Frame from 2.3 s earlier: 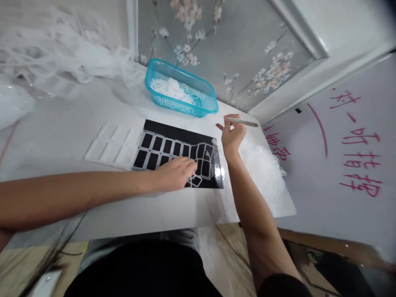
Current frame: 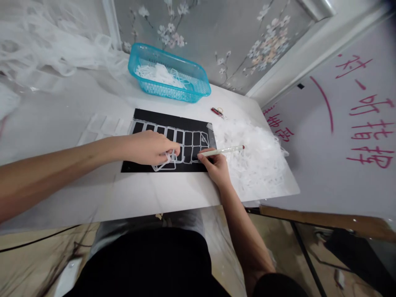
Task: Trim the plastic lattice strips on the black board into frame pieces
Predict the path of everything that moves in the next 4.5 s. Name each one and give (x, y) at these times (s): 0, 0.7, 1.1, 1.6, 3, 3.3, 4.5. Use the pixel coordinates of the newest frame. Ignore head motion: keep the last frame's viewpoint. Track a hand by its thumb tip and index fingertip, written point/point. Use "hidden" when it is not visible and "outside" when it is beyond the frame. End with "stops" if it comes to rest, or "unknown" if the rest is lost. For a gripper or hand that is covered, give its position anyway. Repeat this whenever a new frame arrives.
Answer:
craft knife with long pale handle: (221, 151) (221, 150) (221, 150) (221, 150) (206, 134) (208, 135) (207, 138)
bunch of white plastic frame pieces: (165, 163) (164, 165) (164, 166) (163, 169) hidden hidden (169, 186)
left hand: (166, 154)/(175, 157) (166, 156)/(183, 158) (167, 158)/(175, 159) (163, 159)/(173, 170) (176, 190)/(172, 193) (181, 174)/(184, 176) (179, 165)/(179, 165)
right hand: (200, 155)/(200, 155) (200, 154)/(200, 154) (200, 154)/(200, 154) (200, 154)/(200, 155) (185, 141)/(185, 141) (187, 141)/(187, 140) (184, 144)/(182, 142)

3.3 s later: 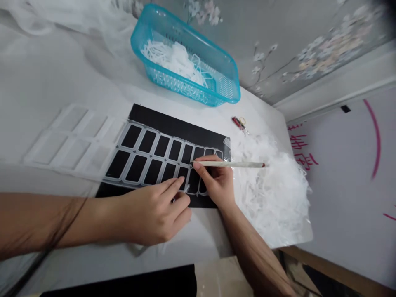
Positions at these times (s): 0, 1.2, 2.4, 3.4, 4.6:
craft knife with long pale handle: (228, 164) (225, 169) (231, 168) (227, 188) (229, 188)
bunch of white plastic frame pieces: hidden (160, 233) (155, 202) (153, 202) hidden
left hand: (180, 214)/(183, 213) (180, 196)/(179, 195) (173, 247)/(175, 234) (172, 245)/(171, 232) (179, 228)/(174, 219)
right hand: (196, 165)/(196, 162) (191, 167)/(189, 164) (192, 172)/(193, 170) (185, 192)/(183, 193) (186, 191)/(183, 189)

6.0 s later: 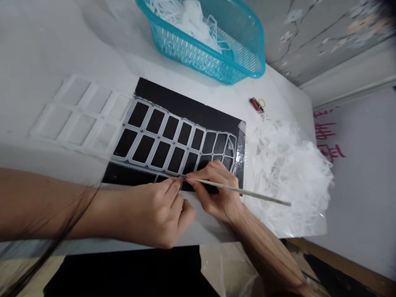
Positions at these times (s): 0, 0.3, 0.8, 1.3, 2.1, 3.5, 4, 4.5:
craft knife with long pale handle: (237, 190) (237, 186) (242, 196) (347, 162) hidden (239, 157) (235, 157) (233, 154)
white plastic lattice strip: (147, 134) (147, 134) (148, 134) (150, 138) (165, 142) (162, 136) (154, 134) (154, 134)
bunch of white plastic frame pieces: hidden hidden hidden (173, 199) (163, 193) hidden hidden hidden
left hand: (186, 212)/(182, 202) (184, 212)/(182, 203) (183, 202)/(181, 201) (191, 192)/(182, 189) (173, 185)/(178, 190) (186, 216)/(175, 210) (185, 174)/(182, 169) (184, 170)/(184, 168)
right hand: (193, 179)/(188, 182) (195, 178)/(189, 181) (207, 161)/(197, 160) (279, 136)/(266, 137) unknown

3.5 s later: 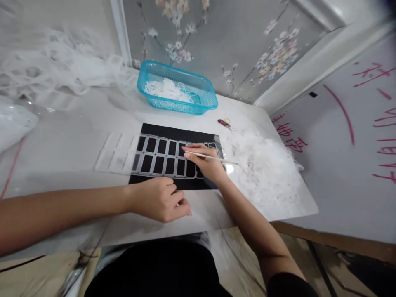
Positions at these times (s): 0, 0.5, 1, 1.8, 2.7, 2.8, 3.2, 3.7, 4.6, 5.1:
craft knife with long pale handle: (212, 158) (210, 158) (208, 156) (213, 177) (212, 183) (215, 183) (216, 179) (218, 168) (211, 180) (212, 183)
left hand: (186, 203)/(178, 201) (181, 178)/(179, 175) (180, 175)/(180, 175) (183, 201)/(178, 195) (181, 197)/(178, 194) (181, 197)/(179, 194) (181, 196)/(178, 194) (182, 196)/(179, 192) (182, 201)/(182, 194) (182, 201)/(183, 194)
right hand: (186, 154)/(184, 148) (185, 157)/(183, 152) (184, 159)/(184, 157) (186, 179)/(183, 174) (185, 180)/(181, 179) (187, 180)/(183, 179) (188, 179)/(186, 179) (190, 172)/(191, 172) (184, 179)/(183, 179) (184, 179)/(183, 180)

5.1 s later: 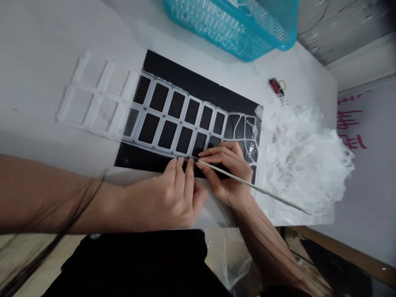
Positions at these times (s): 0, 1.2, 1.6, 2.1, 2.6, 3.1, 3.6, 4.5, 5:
craft knife with long pale handle: (251, 186) (350, 135) (294, 188) (292, 140) (262, 137) (261, 139) (266, 149) (258, 85) (274, 129)
bunch of white plastic frame pieces: hidden (190, 188) (189, 191) hidden hidden hidden hidden (172, 183) (191, 167)
left hand: (192, 190)/(195, 181) (210, 177)/(194, 171) (216, 181)/(226, 158) (199, 195)/(199, 192) (199, 164)/(198, 161) (201, 161)/(202, 161) (202, 160)/(201, 156) (194, 154)/(199, 155) (196, 150)/(207, 154)
right hand: (202, 164)/(201, 167) (271, 116)/(270, 119) (235, 189)/(237, 185) (229, 135)/(232, 133) (213, 133)/(212, 130) (210, 133)/(210, 132) (214, 135)/(211, 135) (228, 78)/(224, 82) unknown

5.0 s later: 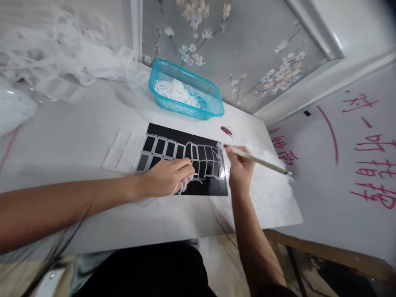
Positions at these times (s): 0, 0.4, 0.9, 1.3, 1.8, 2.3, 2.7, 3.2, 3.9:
craft knife with long pale handle: (220, 157) (233, 188) (248, 201) (242, 243) (209, 161) (208, 158) (206, 158) (210, 162) (207, 169)
bunch of white plastic frame pieces: (181, 186) (182, 195) (178, 196) (174, 193) hidden hidden hidden hidden hidden
left hand: (183, 175)/(190, 176) (193, 190)/(202, 184) (195, 188)/(196, 186) (195, 178)/(198, 178) (187, 195)/(184, 195) (181, 176)/(181, 177) (182, 179)/(183, 178) (180, 178)/(187, 178) (181, 179)/(187, 180)

